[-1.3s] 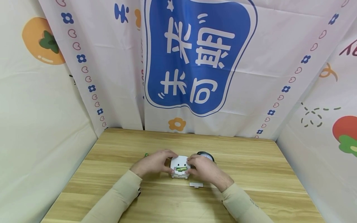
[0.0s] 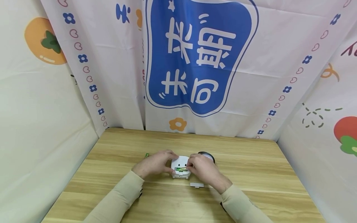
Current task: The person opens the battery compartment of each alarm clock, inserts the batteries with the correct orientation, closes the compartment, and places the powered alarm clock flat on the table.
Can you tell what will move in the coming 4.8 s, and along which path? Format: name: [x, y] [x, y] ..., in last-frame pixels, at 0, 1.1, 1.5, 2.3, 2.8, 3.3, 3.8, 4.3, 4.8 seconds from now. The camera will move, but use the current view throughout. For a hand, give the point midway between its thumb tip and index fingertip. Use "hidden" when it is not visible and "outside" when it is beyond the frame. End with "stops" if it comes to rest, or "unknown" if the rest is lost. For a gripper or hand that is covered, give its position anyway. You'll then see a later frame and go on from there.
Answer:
white battery cover: [197, 185] [197, 185] [197, 185] [197, 185] [194, 185] [194, 185] [194, 183] [195, 180] [192, 174]
left hand: [173, 165] [173, 166] [172, 167] [171, 167] [168, 171] stops
right hand: [182, 169] [179, 170] [181, 171] [190, 176] [192, 185] [193, 187] [192, 184] [193, 179] [189, 174]

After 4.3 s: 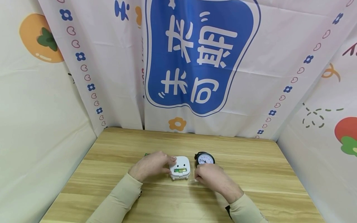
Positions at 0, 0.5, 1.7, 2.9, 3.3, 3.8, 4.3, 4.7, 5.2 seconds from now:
white battery cover: [195, 181] [192, 174] [179, 169] stops
right hand: [193, 179] [189, 175] [181, 171] stops

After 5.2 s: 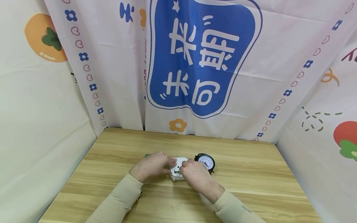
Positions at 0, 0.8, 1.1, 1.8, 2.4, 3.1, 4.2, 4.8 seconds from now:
white square alarm clock: [177, 168] [177, 168] [177, 168] [177, 168] [177, 168] [178, 168] [178, 168] [178, 161]
left hand: [167, 173] [168, 173] [168, 172] [167, 173] [167, 173] [168, 172] [162, 158] [162, 150]
right hand: [181, 171] [180, 171] [181, 172] [180, 171] [180, 172] [179, 175] [174, 168] [175, 161]

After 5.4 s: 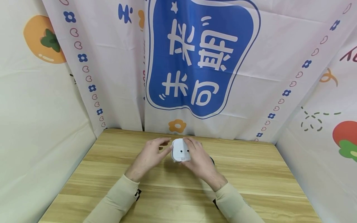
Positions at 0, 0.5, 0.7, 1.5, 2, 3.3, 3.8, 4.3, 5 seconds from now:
white square alarm clock: [180, 151] [182, 143] [182, 144] [180, 140] [179, 138] [182, 144] [183, 146] [185, 151] [183, 162]
left hand: [167, 143] [172, 144] [172, 145] [170, 142] [170, 143] [172, 149] [176, 155] [177, 154] [174, 150]
right hand: [177, 151] [180, 145] [180, 145] [181, 144] [187, 139] [186, 146] [187, 147] [188, 148] [184, 156]

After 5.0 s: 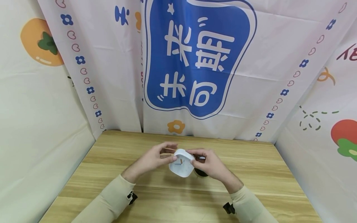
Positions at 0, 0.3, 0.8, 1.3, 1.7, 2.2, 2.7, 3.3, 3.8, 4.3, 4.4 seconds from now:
white square alarm clock: [182, 163] [182, 164] [181, 161] [180, 153] [177, 151] [175, 148] stops
left hand: [173, 151] [173, 156] [172, 153] [169, 147] [167, 144] [165, 142] [163, 142] [162, 143] [163, 145] [166, 152] [167, 154]
right hand: [183, 157] [183, 158] [184, 156] [189, 155] [190, 155] [191, 155] [192, 155] [194, 156] [195, 159] [196, 163] [197, 163]

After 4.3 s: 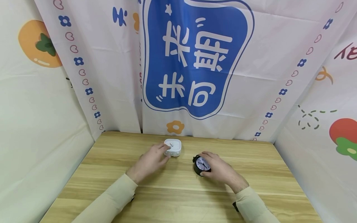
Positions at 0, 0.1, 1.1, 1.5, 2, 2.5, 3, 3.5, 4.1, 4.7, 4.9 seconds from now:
black twin-bell alarm clock: [202, 165] [202, 165] [200, 162] [198, 160] [195, 158] [192, 157] [190, 156] [188, 153] [183, 149] stops
left hand: [165, 153] [166, 155] [170, 159] [174, 160] [178, 157] [182, 158] [180, 156] [177, 153] stops
right hand: [195, 163] [196, 164] [195, 163] [193, 160] [190, 158] [187, 157] [186, 156] [188, 153] [189, 152] stops

